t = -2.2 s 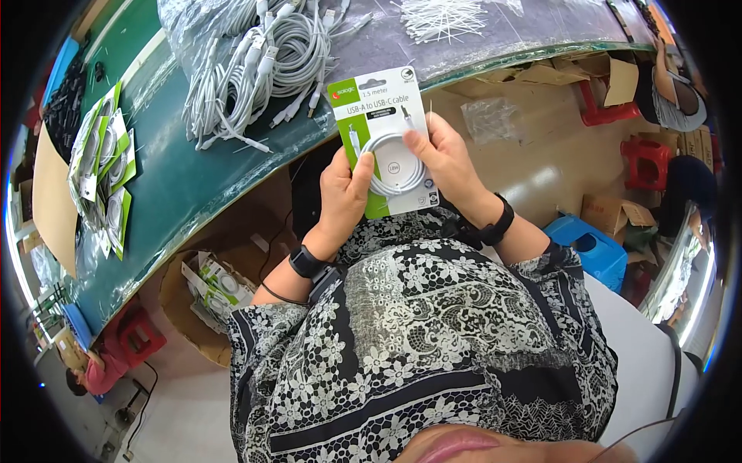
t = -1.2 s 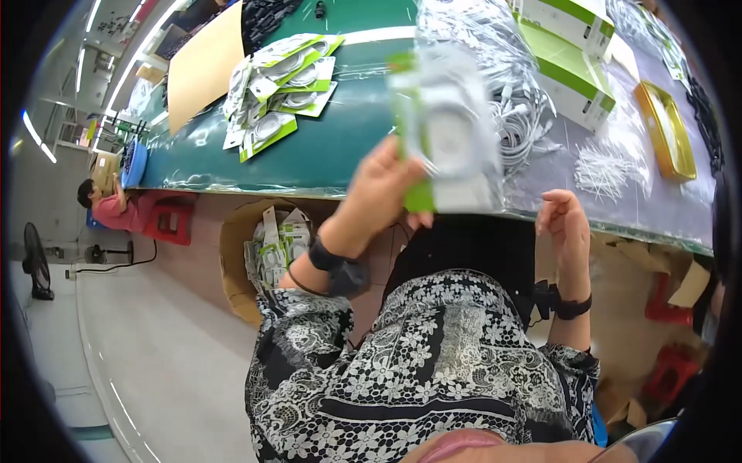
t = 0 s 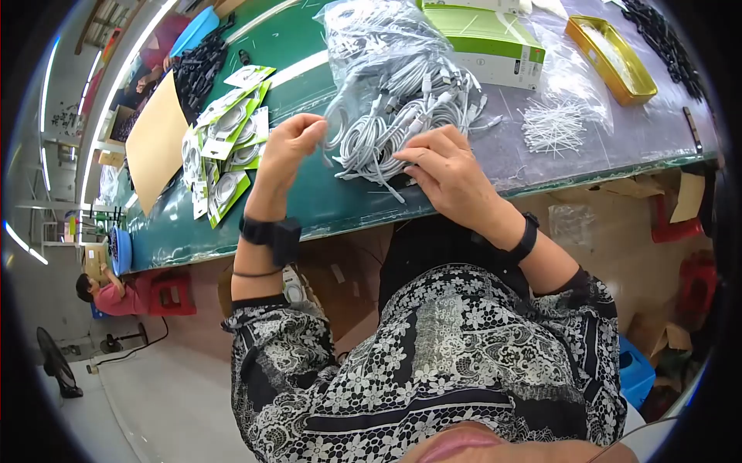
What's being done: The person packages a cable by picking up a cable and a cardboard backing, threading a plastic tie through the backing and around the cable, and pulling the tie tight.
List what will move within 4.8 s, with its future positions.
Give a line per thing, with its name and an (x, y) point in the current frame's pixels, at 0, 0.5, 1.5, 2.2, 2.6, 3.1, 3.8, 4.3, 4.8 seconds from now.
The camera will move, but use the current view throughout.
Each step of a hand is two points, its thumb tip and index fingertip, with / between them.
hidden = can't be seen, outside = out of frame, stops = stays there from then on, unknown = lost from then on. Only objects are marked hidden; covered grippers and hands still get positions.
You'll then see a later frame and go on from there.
coiled white USB cable: (415, 130) (458, 123) (446, 129) (456, 140) (467, 158) (460, 153) (466, 166) (485, 183) (486, 189)
left hand: (336, 135)/(334, 130) (447, 197)/(455, 178) (406, 138)/(433, 128) (421, 150)/(448, 138) (431, 162)/(458, 150) (432, 163)/(451, 151) (451, 171)/(467, 164) (474, 177)/(487, 193) (476, 170)/(486, 192)
right hand: (410, 172)/(401, 153) (494, 134)/(457, 120) (505, 158)/(472, 149) (501, 174)/(480, 162) (502, 181)/(493, 183) (513, 171)/(501, 169) (488, 174)/(477, 164) (498, 170)/(491, 152) (499, 170)/(494, 164)

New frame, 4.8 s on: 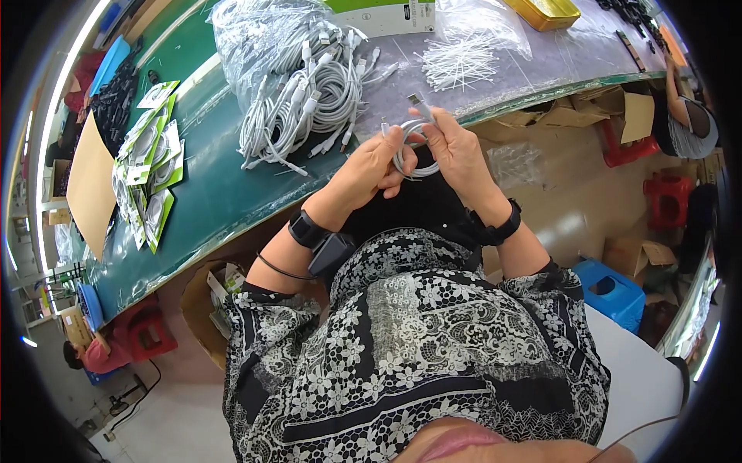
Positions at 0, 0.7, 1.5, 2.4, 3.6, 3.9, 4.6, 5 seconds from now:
coiled white USB cable: (416, 148) (425, 134) (416, 111) (408, 140) (407, 110) (397, 44) (343, 70) (366, 90)
green-white cardboard backing: hidden hidden (395, 18) (395, 18) (375, 14) (404, 23) (369, 70) (377, 82)
left hand: (399, 130)/(418, 151) (415, 118)/(408, 128) (391, 73)/(391, 115) (374, 108)/(388, 109) (334, 0)/outside (353, 0)/outside (346, 85)/(352, 81) (362, 103)/(365, 96)
right hand: (426, 125)/(420, 119) (465, 112)/(437, 112) (441, 113)/(421, 105) (446, 127)/(424, 132) (436, 122)/(419, 113) (419, 73)/(406, 64) (425, 91)/(427, 70) (362, 135)/(354, 50)

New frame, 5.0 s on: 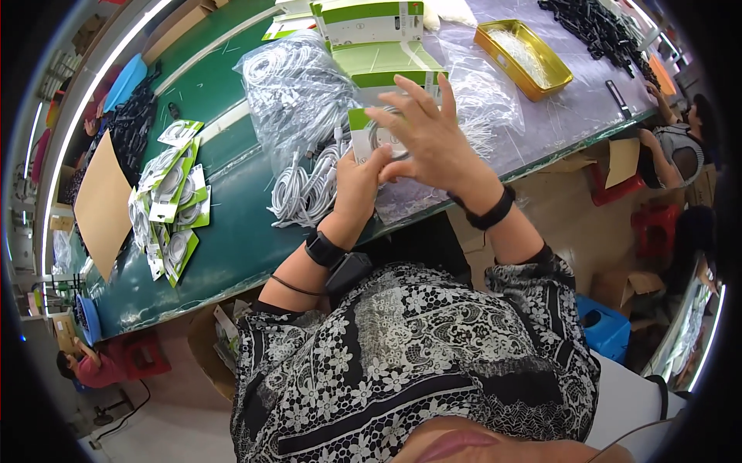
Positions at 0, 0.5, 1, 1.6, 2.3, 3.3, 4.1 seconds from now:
coiled white USB cable: (390, 137) (388, 145) (388, 138) (385, 145) (388, 154) (356, 134) (358, 125)
green-white cardboard backing: (398, 130) (401, 142) (393, 134) (395, 145) (403, 162) (386, 146) (380, 131)
white plastic tie: hidden hidden hidden hidden hidden (456, 159) (400, 151)
left hand: (387, 146)/(389, 141) (383, 156)/(385, 146) (385, 156)/(396, 145) (375, 152)/(388, 144) (387, 170)/(388, 153) (352, 148)/(350, 130) (361, 141)/(360, 127)
right hand: (388, 170)/(378, 107) (390, 175)/(384, 121) (390, 167)/(381, 120) (415, 170)/(404, 147) (414, 181)/(409, 166) (465, 166)/(462, 163) (408, 164)/(409, 159)

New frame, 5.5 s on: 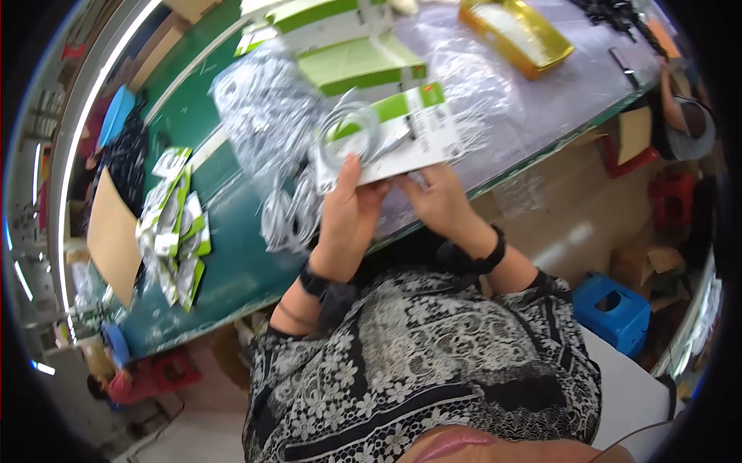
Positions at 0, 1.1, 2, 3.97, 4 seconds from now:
coiled white USB cable: (349, 137) (408, 116) (376, 129) hidden hidden
green-white cardboard backing: (388, 138) (451, 122) (397, 130) (443, 167) (444, 166)
left hand: (350, 157)/(365, 142) (400, 143)/(420, 135) (377, 149)/(383, 131) (420, 198)/(415, 175) (419, 198)/(414, 176)
right hand: (397, 180)/(392, 161) (441, 150)/(448, 127) (427, 151)/(410, 136) (424, 176)/(417, 166) (424, 175)/(417, 165)

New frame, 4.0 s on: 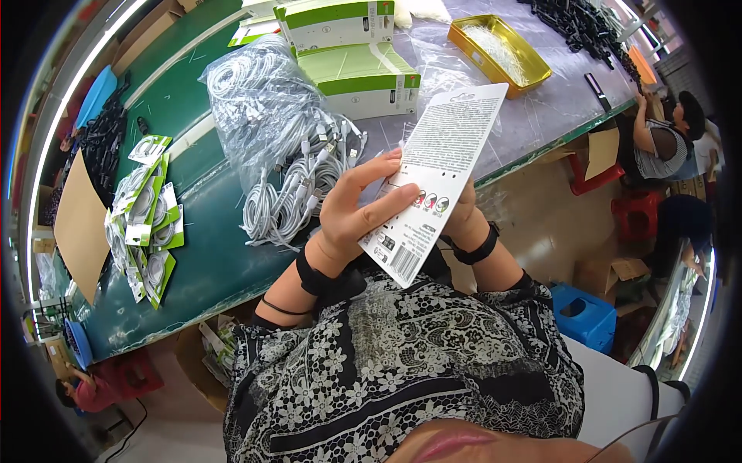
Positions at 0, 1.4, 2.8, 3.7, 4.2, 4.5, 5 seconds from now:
coiled white USB cable: hidden (353, 118) hidden hidden hidden hidden (450, 226)
green-white cardboard backing: (436, 179) (356, 106) (449, 190) (451, 202) (453, 205) (456, 207) (436, 185)
white plastic tie: hidden (381, 143) hidden (405, 199) (414, 203) (413, 204) (404, 200)
left hand: (409, 208)/(416, 184) (355, 132)/(359, 120) (420, 210)/(426, 184) (422, 221)/(428, 200) (423, 226)/(432, 204) (423, 230)/(431, 204) (410, 204)/(412, 179)
right hand: (411, 187)/(409, 176) (387, 150)/(395, 140) (416, 195)/(392, 175) (438, 184)/(399, 169) (412, 191)/(388, 179) (434, 203)/(395, 173) (414, 203)/(395, 191)

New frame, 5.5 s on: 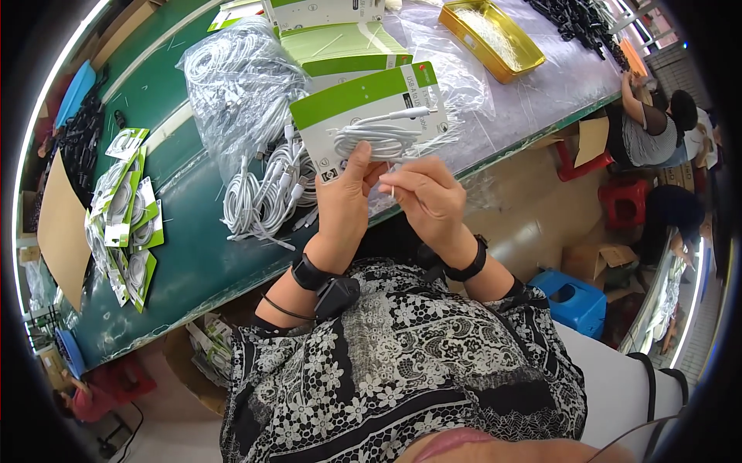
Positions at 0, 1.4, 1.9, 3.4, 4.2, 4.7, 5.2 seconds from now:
coiled white USB cable: (376, 139) (374, 149) (378, 151) (382, 152) (381, 149) (379, 155) (376, 158)
green-white cardboard backing: (371, 120) (368, 129) (368, 130) (397, 135) (385, 148) (373, 151) (369, 151)
white plastic tie: (391, 190) (395, 150) (395, 152) (399, 169) hidden hidden hidden
left hand: (363, 145)/(362, 135) (376, 166)/(368, 147) (384, 170)/(371, 152) (381, 173)/(385, 147) (373, 183)/(377, 170) (379, 188)/(377, 169) (378, 189)/(373, 173)
right hand: (395, 183)/(391, 169) (416, 169)/(407, 151) (413, 173)/(407, 155) (403, 173)/(404, 157) (391, 200)/(387, 185) (404, 154)/(412, 139) (400, 150)/(408, 148)

